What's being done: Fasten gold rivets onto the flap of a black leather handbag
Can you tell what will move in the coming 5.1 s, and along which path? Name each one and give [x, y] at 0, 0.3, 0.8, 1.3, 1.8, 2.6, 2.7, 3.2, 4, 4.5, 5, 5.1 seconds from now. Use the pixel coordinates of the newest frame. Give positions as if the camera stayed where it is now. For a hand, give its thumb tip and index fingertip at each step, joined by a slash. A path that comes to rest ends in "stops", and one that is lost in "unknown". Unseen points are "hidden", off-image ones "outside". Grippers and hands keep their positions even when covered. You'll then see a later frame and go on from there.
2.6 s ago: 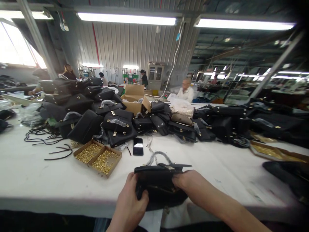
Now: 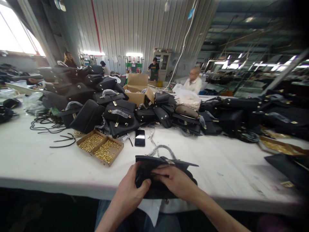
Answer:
black leather handbag: [164, 177] [164, 177] [162, 178] [160, 178] [162, 178] [171, 180] [172, 181] [171, 176] [175, 178] [168, 166] [171, 168] [173, 168]
left hand: [147, 181]/[145, 163] [147, 184]/[145, 162] [145, 192]/[144, 164] [144, 194]/[142, 163] [145, 193]/[138, 162] [155, 195]/[148, 162] [154, 196]/[150, 163] [152, 178]/[149, 161] [155, 187]/[149, 167] [152, 174]/[148, 160] [153, 175]/[146, 157] [151, 174]/[146, 158]
right hand: [156, 176]/[148, 173] [154, 175]/[148, 172] [145, 182]/[143, 188] [142, 178]/[138, 179] [144, 177]/[138, 176] [151, 179]/[145, 178] [151, 180]/[146, 178] [153, 175]/[149, 176] [156, 182]/[153, 185] [155, 171]/[157, 177] [156, 175]/[157, 179] [156, 175]/[154, 178]

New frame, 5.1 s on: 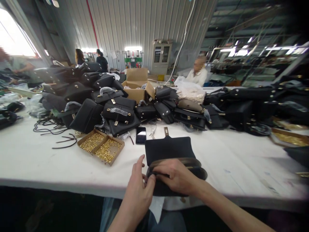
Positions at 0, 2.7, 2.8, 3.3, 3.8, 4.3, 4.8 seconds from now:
black leather handbag: [174, 168] [162, 153] [166, 163] [172, 165] [174, 166] [176, 168] [178, 173]
left hand: [151, 175]/[145, 158] [161, 174]/[159, 166] [155, 181]/[156, 175] [151, 179]/[153, 176] [156, 184]/[145, 164] [153, 185]/[155, 180] [152, 188]/[153, 184]
right hand: [156, 176]/[154, 179] [145, 150]/[147, 154] [152, 158]/[153, 162] [160, 165]/[157, 168] [154, 172]/[157, 177] [157, 177]/[154, 175] [161, 183]/[159, 178]

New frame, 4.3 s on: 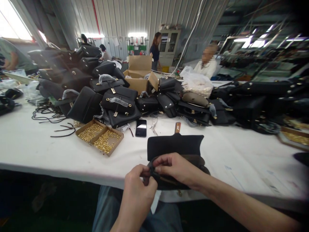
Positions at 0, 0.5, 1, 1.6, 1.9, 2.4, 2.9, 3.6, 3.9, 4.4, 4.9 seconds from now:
black leather handbag: [177, 163] [179, 168] [183, 177] [182, 178] [182, 185] [185, 191] [185, 193] [184, 198] [184, 199] [180, 191] [172, 188]
left hand: [152, 179]/[154, 174] [150, 182]/[151, 177] [152, 187]/[153, 192] [151, 188]/[152, 198] [150, 193]/[153, 199] [151, 188]/[156, 198] [148, 184]/[151, 187] [150, 186]/[152, 186] [148, 187]/[153, 187] [145, 187]/[152, 188] [141, 192]/[148, 191]
right hand: [156, 170]/[153, 169] [160, 177]/[158, 172] [162, 181]/[160, 182] [162, 188]/[158, 182] [164, 192]/[159, 184] [162, 193]/[158, 187] [156, 189]/[152, 184] [157, 185]/[154, 189] [158, 184]/[155, 186] [153, 181]/[152, 184] [150, 184]/[152, 187]

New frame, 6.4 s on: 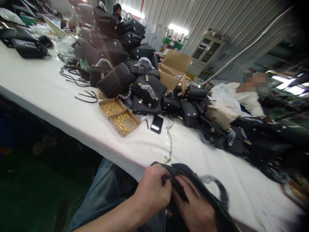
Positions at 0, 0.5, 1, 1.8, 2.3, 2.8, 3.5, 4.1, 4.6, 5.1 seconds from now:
black leather handbag: [189, 201] [188, 201] [188, 199] [173, 168] [187, 180] [203, 193] [201, 193] [202, 192] [204, 192] [202, 188]
left hand: [167, 182]/[173, 185] [166, 198]/[170, 183] [174, 208]/[174, 179] [180, 187]/[179, 181] [191, 134]/[189, 112] [171, 184]/[175, 174] [170, 176]/[172, 179] [168, 168]/[167, 169] [172, 166]/[169, 168] [174, 166]/[171, 167]
right hand: [176, 189]/[172, 180] [178, 186]/[175, 178] [180, 184]/[181, 175] unknown

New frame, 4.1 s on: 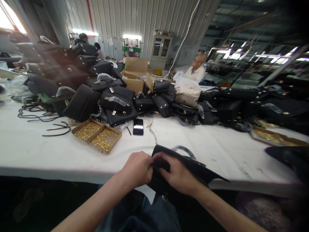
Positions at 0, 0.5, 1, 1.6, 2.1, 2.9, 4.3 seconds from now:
black leather handbag: [179, 177] [181, 175] [179, 172] [176, 168] [175, 167] [174, 167] [174, 164]
left hand: [149, 168]/[149, 169] [151, 165]/[150, 167] [153, 163]/[151, 166] [153, 161]/[152, 164] [153, 161]/[149, 164] [152, 160]/[151, 163] [152, 158]/[151, 161]
right hand: [162, 169]/[153, 161] [161, 166]/[155, 158] [160, 163]/[155, 156] [159, 161]/[155, 155] [157, 159]/[156, 155] [157, 160]/[153, 155] [158, 157]/[154, 153]

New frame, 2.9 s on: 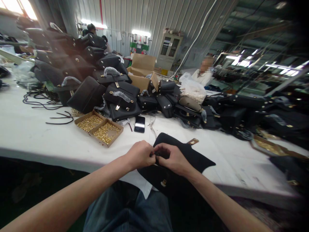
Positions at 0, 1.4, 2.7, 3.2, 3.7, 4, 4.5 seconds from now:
black leather handbag: [174, 165] [173, 162] [172, 166] [170, 166] stops
right hand: [158, 157]/[153, 152] [158, 154]/[155, 150] [155, 162]/[152, 150] [155, 154]/[153, 158] [151, 156]/[152, 159] [151, 157]/[153, 162] [152, 157]/[153, 163]

